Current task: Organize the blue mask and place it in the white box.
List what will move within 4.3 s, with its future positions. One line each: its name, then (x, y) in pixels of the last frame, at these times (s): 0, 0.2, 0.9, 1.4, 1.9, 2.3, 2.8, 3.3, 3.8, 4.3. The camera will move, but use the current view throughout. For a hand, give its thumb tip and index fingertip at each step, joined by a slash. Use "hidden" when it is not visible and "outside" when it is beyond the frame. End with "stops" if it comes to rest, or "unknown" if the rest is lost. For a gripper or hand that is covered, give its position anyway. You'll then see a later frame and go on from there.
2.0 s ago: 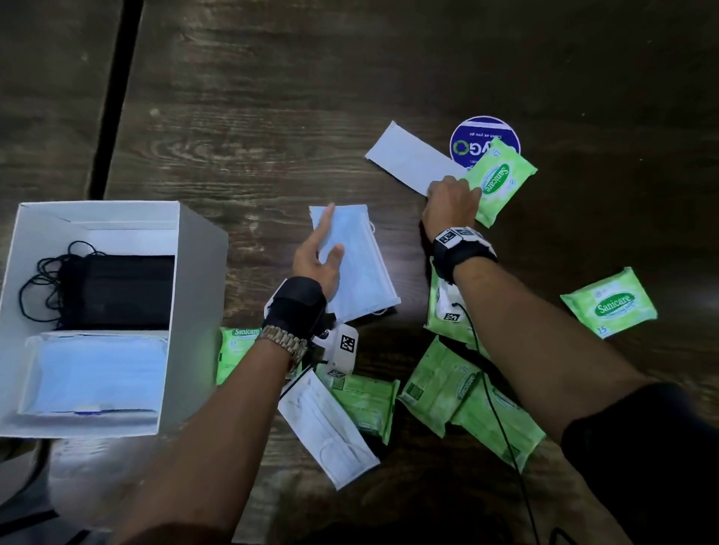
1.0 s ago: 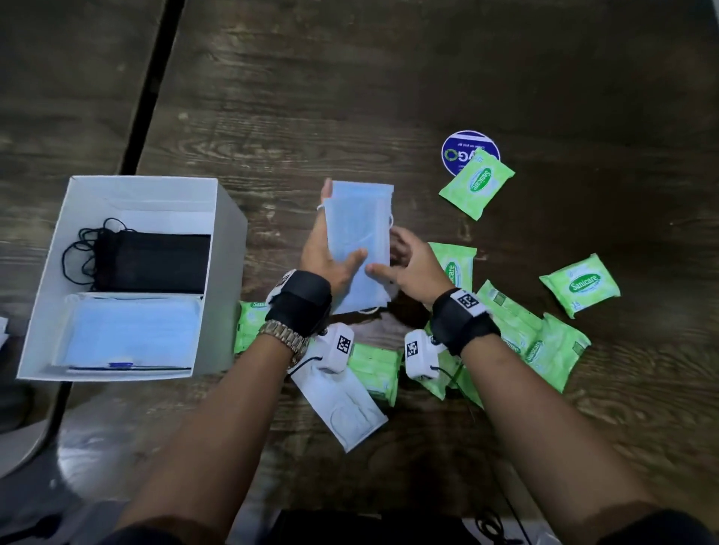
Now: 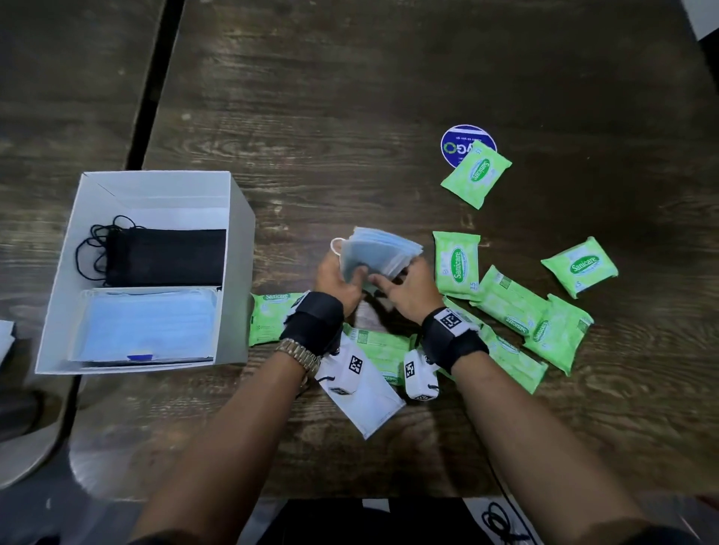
stack of blue face masks: (377, 254) (369, 267) (329, 273) (334, 234) (363, 265) (361, 282) (329, 265) (117, 304) (137, 331) (128, 326)
single blue face mask: (364, 396) (364, 396) (360, 375) (401, 225) (362, 262) hidden hidden hidden hidden hidden
left hand: (363, 267)/(358, 250) (361, 279)/(351, 257) (329, 270)/(332, 259) (351, 249)/(346, 243) (345, 254)/(348, 248) (353, 248)/(325, 208) (296, 258)/(277, 226) (96, 304)/(45, 237) (116, 338)/(114, 301) (138, 341)/(117, 321)
right hand: (370, 278)/(383, 263) (373, 285)/(381, 269) (346, 350)/(360, 346) (398, 248)/(405, 248) (368, 258)/(392, 224) (364, 293)/(361, 266) (373, 261)/(371, 249) (189, 304)/(175, 262) (169, 324)/(189, 298) (191, 328)/(175, 311)

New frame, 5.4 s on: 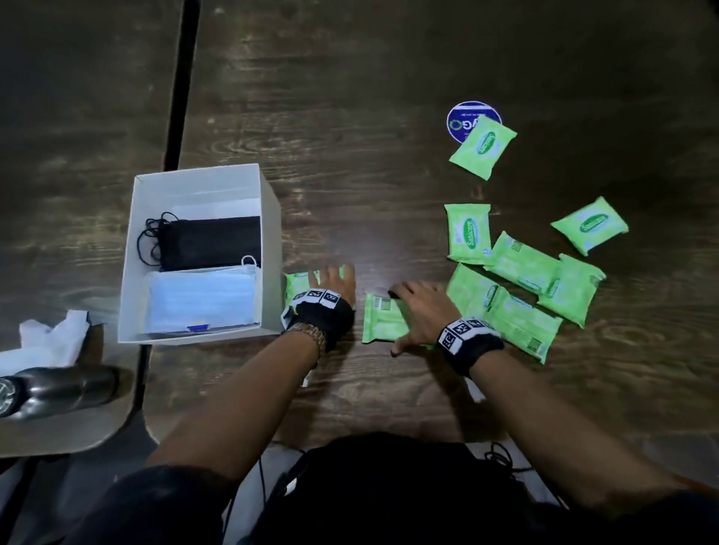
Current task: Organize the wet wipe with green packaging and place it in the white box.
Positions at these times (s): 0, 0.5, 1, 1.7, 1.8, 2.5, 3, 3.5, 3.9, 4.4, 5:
green wet wipe pack: (309, 287) (350, 293) (364, 276) (248, 181) (224, 173) (198, 202) (194, 193) (175, 187) (196, 186) stops
green wet wipe pack: (391, 319) (395, 292) (385, 268) (262, 196) (238, 188) (206, 216) (207, 206) (161, 198) (201, 200) stops
green wet wipe pack: (522, 263) (522, 263) (522, 263) (522, 263) (522, 263) (522, 263) (522, 263) (522, 263) (522, 263) (513, 260) (496, 223)
left hand: (340, 296)/(343, 266) (353, 322)/(332, 283) (372, 249)/(357, 253) (253, 214)/(222, 175) (222, 207)/(191, 175) (181, 221)/(173, 195) (188, 215)/(181, 206) (216, 192)/(218, 193) (405, 219)/(406, 204) (494, 240)/(448, 211) (476, 224)/(456, 227)
right hand: (390, 353)/(394, 295) (395, 320)/(415, 290) (372, 285)/(394, 258) (269, 218)/(263, 193) (249, 200)/(240, 183) (224, 205)/(214, 195) (208, 204)/(209, 168) (383, 195)/(398, 190) (476, 243)/(500, 232) (516, 283)/(529, 251) (493, 227)/(506, 223)

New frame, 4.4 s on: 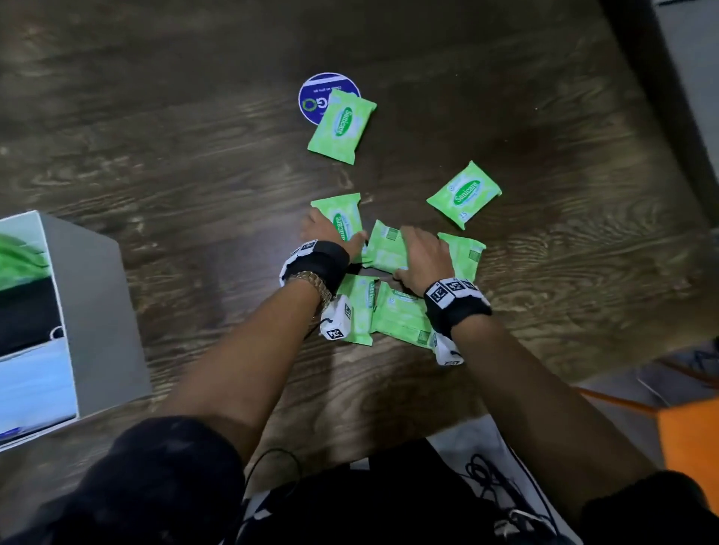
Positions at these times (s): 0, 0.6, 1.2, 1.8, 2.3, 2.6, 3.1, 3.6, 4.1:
green wet wipe pack: (340, 222) (327, 229) (27, 279) outside outside outside outside outside outside
green wet wipe pack: (393, 248) (358, 217) (65, 240) outside outside outside outside outside outside
left hand: (363, 234)/(311, 210) (335, 224)/(322, 228) (21, 273)/outside outside outside outside outside outside outside
right hand: (398, 274)/(404, 236) (340, 230)/(367, 216) (56, 295)/(76, 253) outside outside outside outside outside outside

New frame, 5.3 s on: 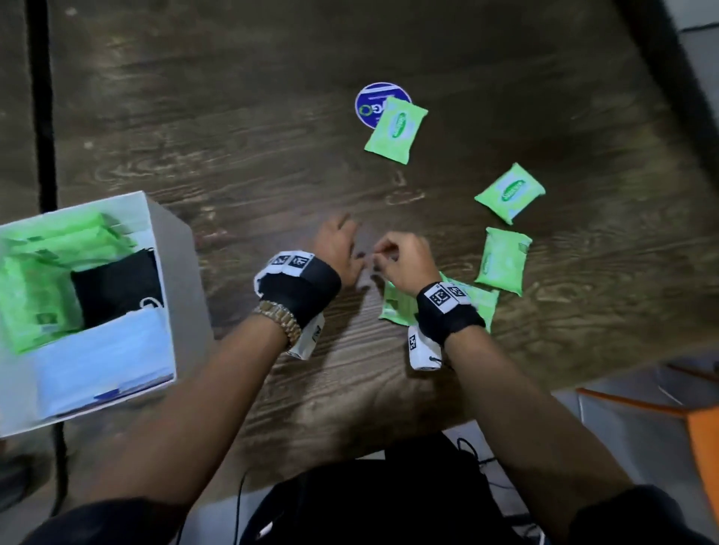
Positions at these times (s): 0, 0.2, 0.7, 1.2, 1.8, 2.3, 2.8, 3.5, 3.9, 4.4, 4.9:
green wet wipe pack: (399, 303) (417, 293) (420, 289) (314, 249) (17, 263) (59, 295) (31, 280) (10, 290) (10, 279) (59, 288) (59, 288)
green wet wipe pack: (472, 302) (454, 304) (460, 309) (337, 248) (52, 259) (86, 286) (84, 276) (71, 274) (73, 276) (89, 289) (89, 289)
left hand: (362, 259)/(356, 220) (418, 287)/(391, 255) (424, 294)/(398, 276) (330, 241)/(323, 240) (50, 253)/outside (85, 276)/(40, 271) (101, 288)/(36, 259) (125, 272)/(60, 233) (124, 268)/(58, 227) (385, 226)/(386, 211) (531, 275)/(517, 233)
right hand: (374, 260)/(376, 258) (438, 285)/(443, 274) (450, 312)/(464, 293) (329, 223)/(336, 225) (158, 285)/(170, 263) (165, 283)/(171, 266) (165, 281)/(172, 266) (164, 280)/(171, 267) (191, 275)/(200, 268) (431, 252)/(428, 255) (530, 208)/(539, 210)

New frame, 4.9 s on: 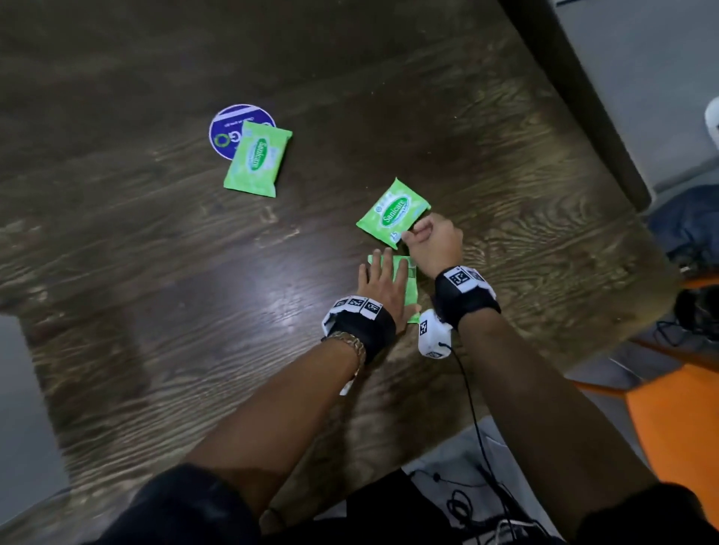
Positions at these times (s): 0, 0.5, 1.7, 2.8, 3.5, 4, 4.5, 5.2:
green wet wipe pack: (399, 287) (389, 299) (165, 296) outside outside outside stops
green wet wipe pack: (393, 212) (388, 211) (184, 290) outside outside outside stops
green wet wipe pack: (257, 158) (257, 158) (257, 158) (257, 158) (257, 158) (257, 158) (256, 155) (253, 200)
left hand: (418, 306)/(400, 260) (396, 318)/(369, 273) (182, 286)/(165, 277) outside outside outside outside outside
right hand: (404, 233)/(414, 234) (372, 226)/(417, 201) (226, 278)/(227, 282) outside outside (125, 282)/(142, 288) (209, 198)/(229, 147) (234, 232)/(232, 197)

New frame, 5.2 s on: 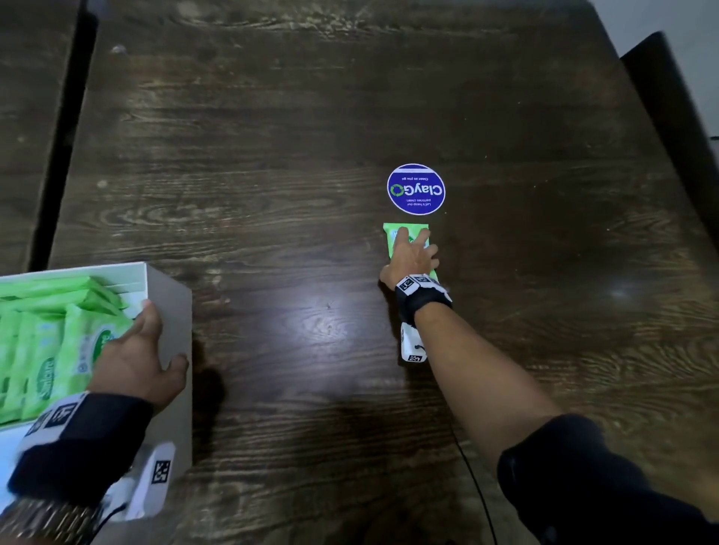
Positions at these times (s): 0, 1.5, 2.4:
green wet wipe pack: (409, 247) (118, 318) (132, 327)
left hand: (181, 359)/(153, 306) (105, 303)/(74, 308) (153, 345)/(130, 300)
right hand: (391, 272)/(399, 241) (129, 384)/(129, 344) (130, 388)/(159, 315)

